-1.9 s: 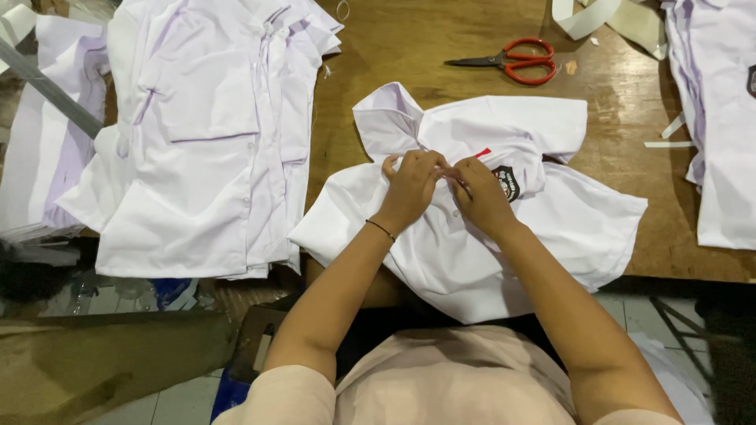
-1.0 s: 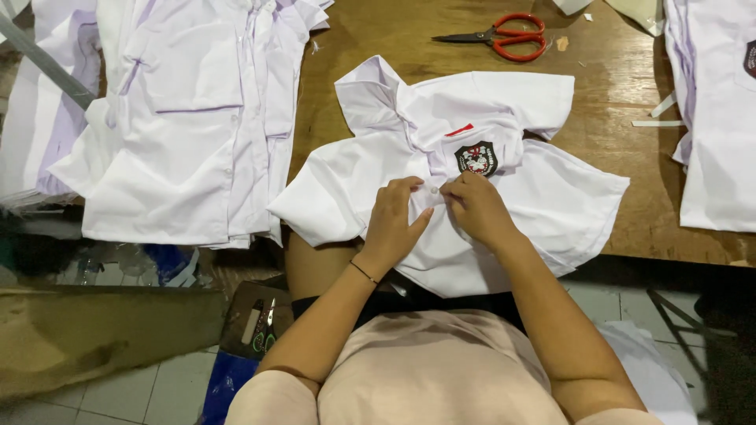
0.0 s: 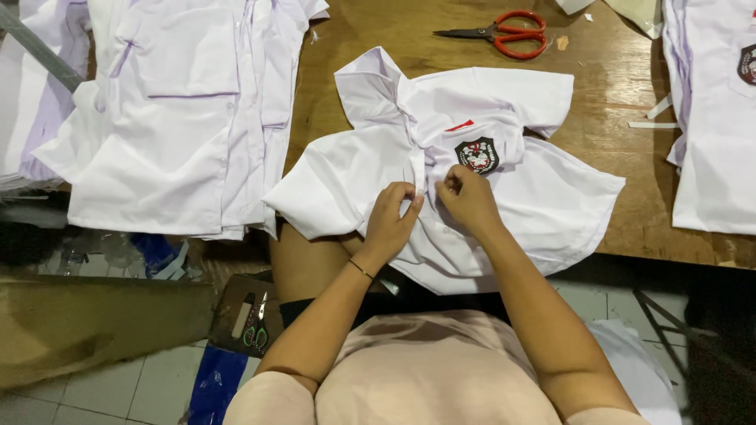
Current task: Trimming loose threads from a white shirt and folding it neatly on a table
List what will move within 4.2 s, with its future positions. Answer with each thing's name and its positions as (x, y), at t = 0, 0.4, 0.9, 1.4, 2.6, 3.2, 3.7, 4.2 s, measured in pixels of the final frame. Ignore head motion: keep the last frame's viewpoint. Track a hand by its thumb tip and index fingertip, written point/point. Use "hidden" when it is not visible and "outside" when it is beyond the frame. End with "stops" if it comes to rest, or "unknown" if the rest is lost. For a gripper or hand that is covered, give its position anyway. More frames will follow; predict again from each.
left hand: (421, 196)/(416, 199) (427, 191)/(420, 192) (431, 191)/(425, 184) (458, 214)/(459, 195) (453, 209)/(463, 206) (432, 193)/(431, 184) (439, 184)/(434, 180) (437, 188)/(434, 184)
right hand: (439, 188)/(445, 185) (481, 173)/(473, 167) (461, 197)/(463, 167) (493, 182)/(502, 157) (483, 169)/(483, 156) (459, 180)/(458, 169) (445, 185)/(446, 178) (444, 190)/(444, 190)

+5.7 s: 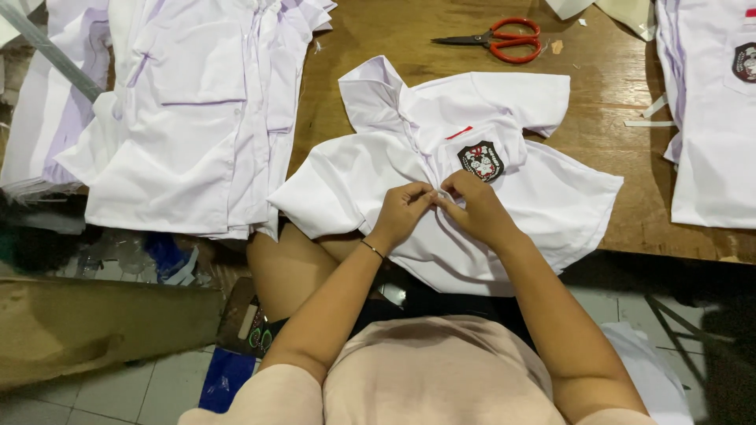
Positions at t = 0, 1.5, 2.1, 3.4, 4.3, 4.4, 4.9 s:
white short-sleeved shirt with badge: (446, 175) (445, 175) (441, 173) (442, 163) (460, 147) (458, 152) (445, 152)
left hand: (434, 188)/(439, 194) (444, 191)/(444, 184) (443, 192)/(440, 193) (441, 185)/(438, 190) (436, 94)/(448, 82) (448, 85)/(458, 68) (360, 63)/(352, 67)
right hand: (439, 201)/(442, 190) (452, 194)/(454, 191) (451, 192)/(450, 188) (448, 182)/(450, 183) (537, 159)/(538, 153) (556, 156)/(566, 133) (593, 124)/(594, 117)

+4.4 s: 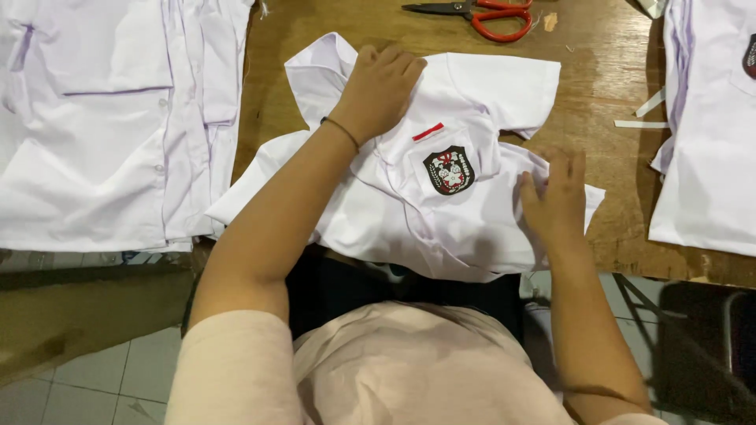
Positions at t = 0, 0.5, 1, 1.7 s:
white short-sleeved shirt with badge: (419, 165) (407, 161) (399, 157) (396, 165)
left hand: (410, 84)/(422, 63) (305, 47)/(296, 51) (363, 93)/(372, 73) (418, 202)/(413, 195)
right hand: (528, 176)/(542, 151) (573, 136)/(576, 129) (472, 161)/(467, 137) (461, 202)/(456, 193)

